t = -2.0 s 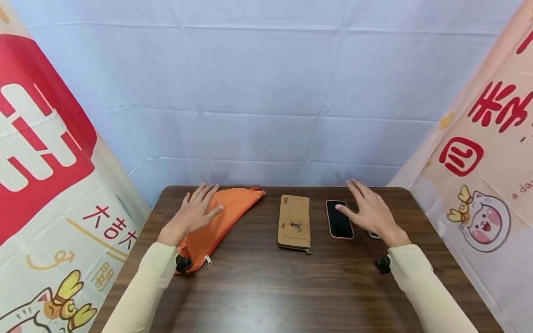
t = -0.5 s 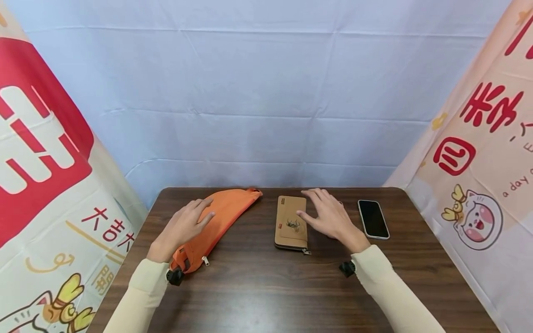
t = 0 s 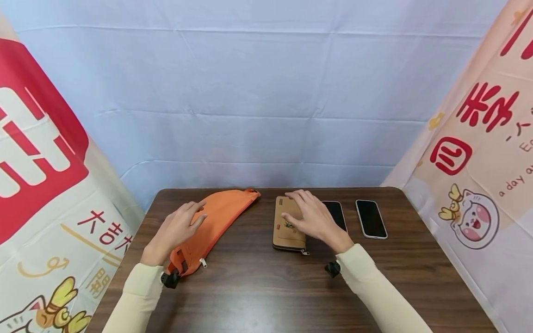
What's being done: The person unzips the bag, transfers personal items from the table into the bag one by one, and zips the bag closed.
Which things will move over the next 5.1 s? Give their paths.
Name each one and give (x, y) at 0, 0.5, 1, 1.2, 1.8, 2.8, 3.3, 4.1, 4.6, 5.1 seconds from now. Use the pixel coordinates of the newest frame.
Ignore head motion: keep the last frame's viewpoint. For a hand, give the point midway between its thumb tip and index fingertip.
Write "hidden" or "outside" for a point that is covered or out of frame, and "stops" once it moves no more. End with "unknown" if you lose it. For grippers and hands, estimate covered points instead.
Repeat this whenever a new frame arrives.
left hand: (214, 209) (209, 211) (204, 212) (202, 213) (195, 216) (190, 228) (194, 234) (194, 233) (195, 239) (197, 244)
right hand: (290, 204) (276, 210) (264, 217) (260, 219) (247, 224) (226, 248) (219, 261) (213, 264) (213, 261) (213, 258)

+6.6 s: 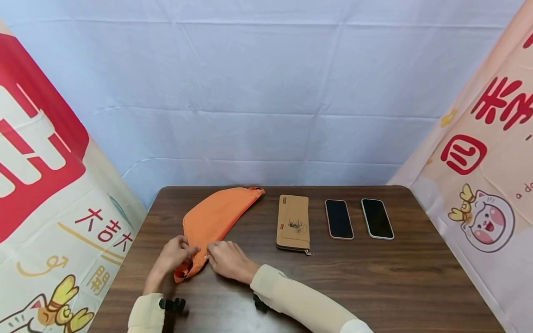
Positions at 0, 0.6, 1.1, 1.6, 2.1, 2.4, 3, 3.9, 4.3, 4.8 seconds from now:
right hand: (214, 255) (218, 253) (222, 248) (224, 245) (225, 242) (227, 239) (231, 235) (237, 229) (238, 227) (240, 224)

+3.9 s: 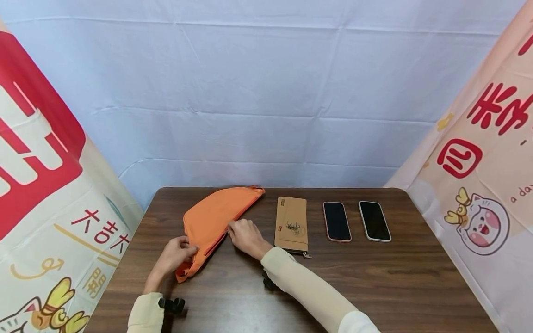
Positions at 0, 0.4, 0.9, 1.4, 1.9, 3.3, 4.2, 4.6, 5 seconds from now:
right hand: (235, 231) (236, 228) (238, 226) (243, 223) (244, 221) (250, 214) (253, 211) stops

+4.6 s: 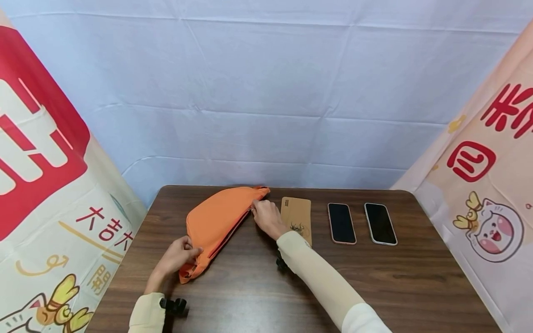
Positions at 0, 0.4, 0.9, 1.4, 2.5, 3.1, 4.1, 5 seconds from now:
left hand: (204, 250) (204, 250) (204, 250) (204, 250) (202, 252) (204, 253) (206, 254) (214, 237)
right hand: (258, 210) (260, 208) (262, 207) (264, 204) (270, 198) (269, 195) (269, 198) (274, 197)

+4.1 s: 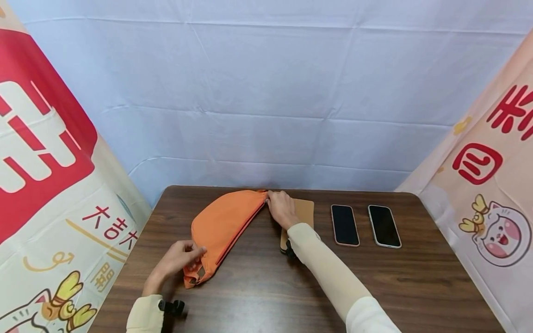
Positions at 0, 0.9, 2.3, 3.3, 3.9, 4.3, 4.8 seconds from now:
left hand: (209, 254) (217, 237) (235, 226) (241, 230) stops
right hand: (272, 199) (277, 198) (292, 203) (309, 211) (308, 223) (311, 216) (307, 222)

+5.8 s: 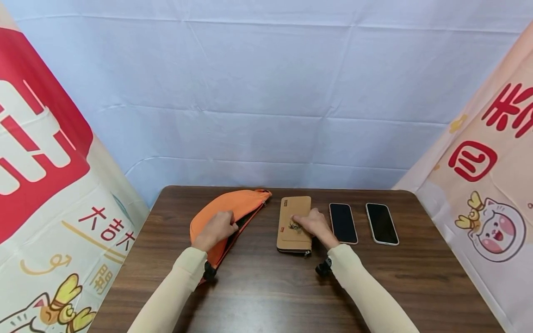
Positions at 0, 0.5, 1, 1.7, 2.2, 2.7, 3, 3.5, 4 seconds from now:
tan zip wallet: (294, 224) (293, 224) (293, 223) (293, 222) (291, 222) (289, 222) (287, 223) (284, 222) (280, 223)
left hand: (240, 226) (239, 221) (236, 216) (235, 212) stops
right hand: (306, 220) (307, 214) (306, 213) (304, 213) (302, 211) (300, 211) (298, 211) (295, 211) (291, 210)

